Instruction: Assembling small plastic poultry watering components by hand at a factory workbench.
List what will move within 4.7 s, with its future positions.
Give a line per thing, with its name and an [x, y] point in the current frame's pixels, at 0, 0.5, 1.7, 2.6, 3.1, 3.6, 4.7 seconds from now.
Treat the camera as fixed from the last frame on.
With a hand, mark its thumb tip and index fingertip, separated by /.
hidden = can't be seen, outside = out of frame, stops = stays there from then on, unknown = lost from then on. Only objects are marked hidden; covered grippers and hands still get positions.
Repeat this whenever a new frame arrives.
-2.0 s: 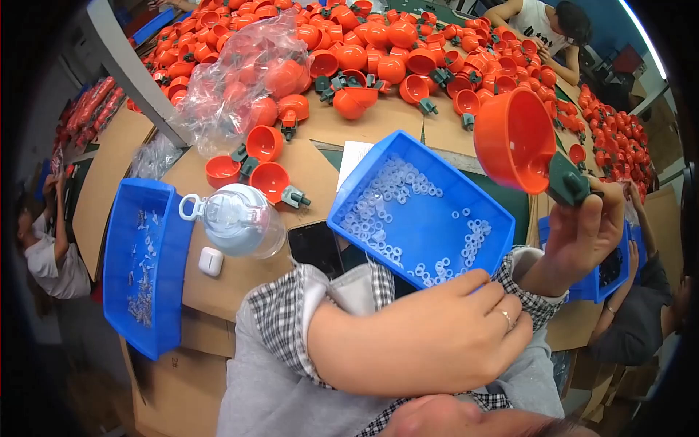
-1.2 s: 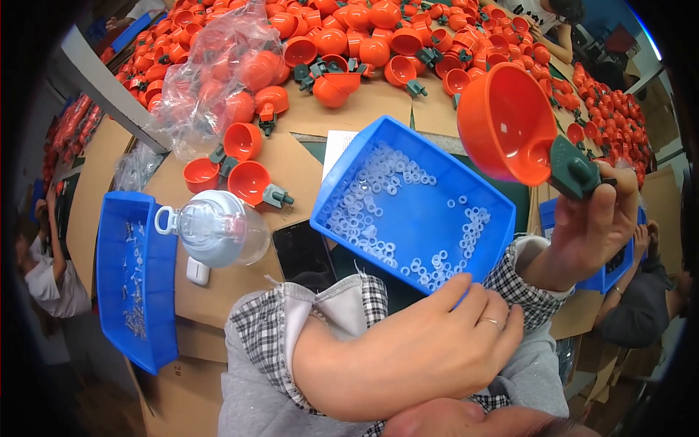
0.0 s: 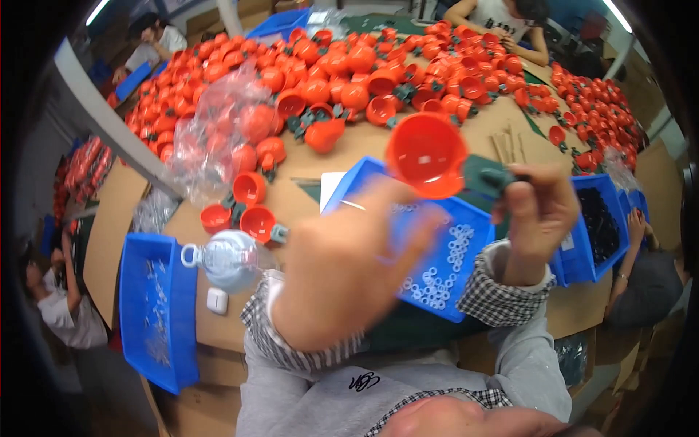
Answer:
orange drinker cup with green valve: [434, 158] [435, 157] [399, 207] [426, 188] [431, 183] [432, 183] [404, 168]
left hand: [434, 219]/[397, 195] [417, 183]/[426, 138] [429, 250]/[439, 172] [339, 132]/[401, 124] [412, 232]/[424, 164] [409, 207]/[402, 115] [388, 179]/[396, 153]
right hand: [515, 185]/[514, 172] [515, 160]/[502, 169] [469, 161]/[454, 215] [507, 171]/[491, 206] [499, 156]/[477, 189] [504, 166]/[485, 204] [479, 176]/[473, 193]

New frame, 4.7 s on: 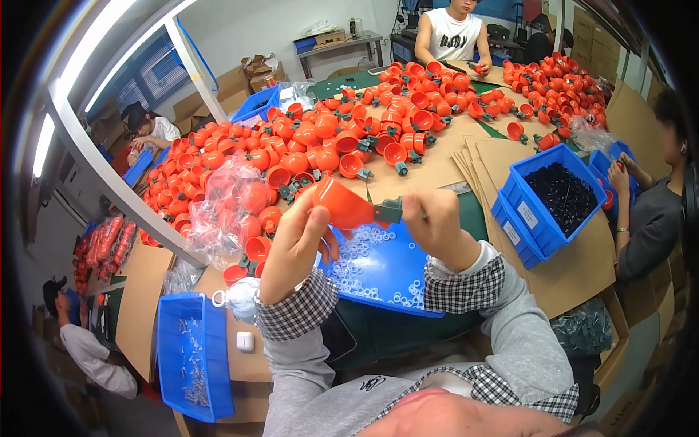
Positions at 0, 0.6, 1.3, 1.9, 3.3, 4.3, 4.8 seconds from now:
orange drinker cup with green valve: [347, 206] [351, 202] [357, 205] [339, 201] [329, 207] hidden hidden
left hand: [334, 216]/[345, 198] [337, 204]/[346, 184] [355, 234]/[350, 187] [328, 198]/[323, 177] [320, 201]/[319, 198] [299, 211]/[297, 205] [321, 209]/[314, 203]
right hand: [400, 196]/[407, 209] [401, 199]/[409, 215] [410, 180]/[415, 212] [397, 197]/[396, 229] [377, 216]/[382, 229] [393, 183]/[395, 178] [408, 182]/[406, 170]

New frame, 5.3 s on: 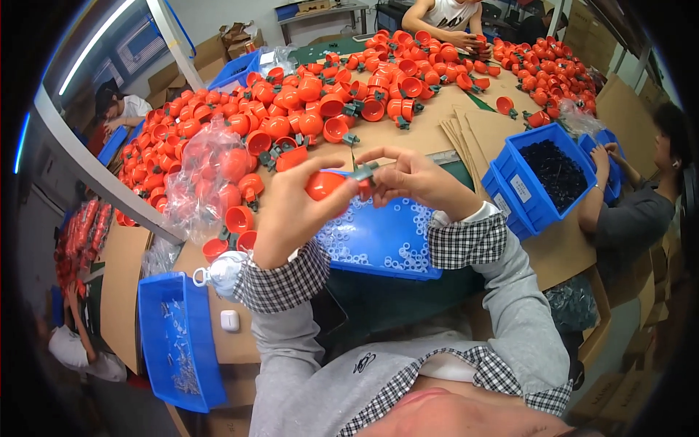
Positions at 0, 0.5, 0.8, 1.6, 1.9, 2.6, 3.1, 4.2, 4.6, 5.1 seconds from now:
orange drinker cup with green valve: [331, 185] [339, 189] [343, 184] [373, 194] [376, 196] [378, 202] [381, 210] [381, 213] [379, 207] [376, 208]
black plastic wing nut: hidden hidden hidden hidden hidden hidden hidden hidden [480, 167] [405, 171]
left hand: [356, 185]/[339, 165] [345, 169]/[349, 168] [358, 174]/[356, 159] [401, 203]/[392, 183] [405, 201]/[394, 182] [399, 184]/[384, 189] [375, 176]/[384, 190] [397, 179]/[390, 187] [401, 188]/[393, 183] [400, 191]/[382, 185]
right hand: [374, 182]/[361, 175] [399, 213]/[395, 212] [385, 208]/[383, 199] [397, 165]/[390, 165] [402, 163]/[395, 161] [408, 179]/[399, 164] [410, 174]/[398, 160] [544, 175]/[546, 170] [481, 174]/[478, 162] [411, 179]/[403, 163]

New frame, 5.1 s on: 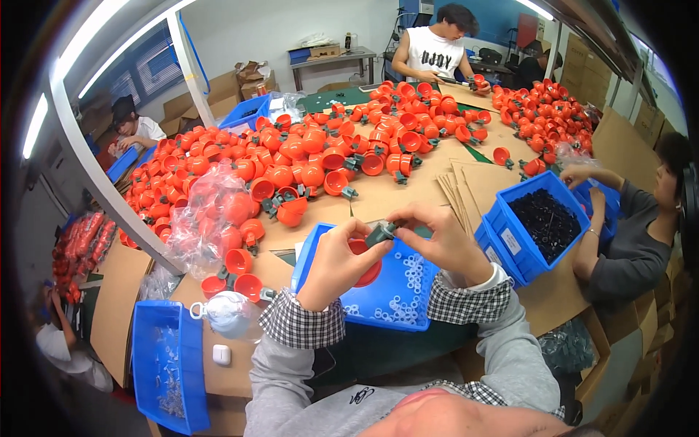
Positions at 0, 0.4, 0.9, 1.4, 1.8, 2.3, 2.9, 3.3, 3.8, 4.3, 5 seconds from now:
orange drinker cup with green valve: [365, 260] [365, 258] [364, 256] [362, 255] [359, 259] [362, 244] [359, 253] [358, 243] [363, 233] [360, 210] [357, 217]
small translucent washer: [388, 231] [386, 235] [384, 231] [385, 231] [388, 234] [386, 233] [386, 231] [384, 233] [386, 227] [401, 214] [400, 210]
black plastic wing nut: [394, 226] [393, 230] [390, 226] [391, 227] [394, 229] [392, 226] [394, 223] [391, 223] [396, 220] [412, 205] [411, 202]
left hand: [389, 245]/[373, 238] [386, 248]/[367, 240] [386, 243]/[366, 236] [386, 244]/[364, 237] [387, 250]/[367, 245] [384, 248]/[361, 238] [385, 247]/[363, 237] [383, 247]/[363, 235] [381, 238]/[365, 220] [359, 224]/[349, 203] [349, 211]/[335, 197]
right hand: [400, 233]/[393, 219] [397, 237]/[394, 223] [397, 233]/[390, 215] [397, 233]/[393, 220] [397, 235]/[392, 223] [394, 232]/[387, 227] [395, 232]/[390, 222] [392, 234]/[389, 227] [393, 231]/[391, 223] [408, 212]/[409, 213] [407, 211]/[406, 192]

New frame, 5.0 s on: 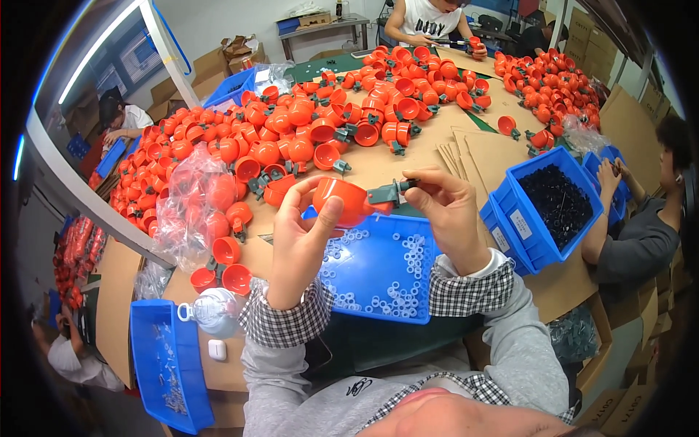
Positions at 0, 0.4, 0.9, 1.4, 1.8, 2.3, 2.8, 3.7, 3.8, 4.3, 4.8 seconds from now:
orange drinker cup with green valve: [346, 203] [343, 197] [342, 212] [331, 235] [316, 225] [321, 235] [311, 253] [293, 366] [299, 372] [334, 310] [330, 235]
small translucent washer: [396, 193] [398, 194] [399, 201] [377, 219] hidden hidden hidden hidden hidden hidden hidden
black plastic wing nut: [410, 185] [411, 185] [413, 192] [389, 217] [377, 207] hidden hidden hidden hidden hidden hidden
left hand: [335, 198]/[321, 179] [346, 210]/[316, 169] [351, 241]/[320, 180] [329, 208]/[328, 215] [323, 220]/[308, 193] [276, 213]/[288, 178] [299, 220]/[316, 202] [265, 334]/[266, 312] [265, 335]/[270, 316] [328, 273]/[333, 266] [330, 229]/[325, 215]
right hand: [405, 195]/[404, 172] [404, 196]/[402, 179] [409, 199]/[400, 195] [387, 229]/[385, 211] [379, 219]/[373, 217] [380, 248]/[387, 235] [374, 263]/[374, 244] [361, 364]/[355, 353] [359, 372]/[355, 360] [380, 312]/[383, 297] [374, 229]/[376, 216]

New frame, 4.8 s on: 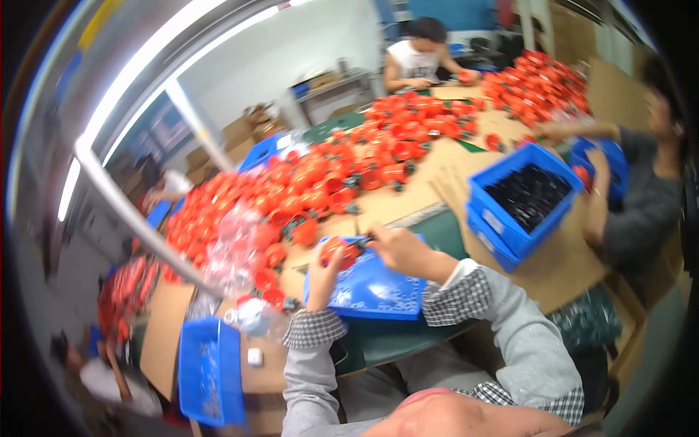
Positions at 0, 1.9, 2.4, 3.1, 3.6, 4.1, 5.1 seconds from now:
orange drinker cup with green valve: [340, 253] [334, 213] [338, 217] [339, 234] [339, 240] [347, 242] [329, 235]
black plastic wing nut: hidden [389, 200] [386, 202] [400, 218] [392, 208] [392, 206] hidden
left hand: [340, 249]/[337, 241] [354, 222]/[307, 199] [353, 227]/[306, 194] [297, 225]/[320, 205] [326, 242]/[326, 212] [350, 277]/[328, 214] [343, 233]/[302, 212]
right hand: [370, 244]/[371, 234] [389, 207]/[385, 191] [391, 198]/[385, 207] [390, 218]/[393, 207] [389, 211]/[389, 204] [390, 210]/[391, 211] [381, 213]/[380, 223]

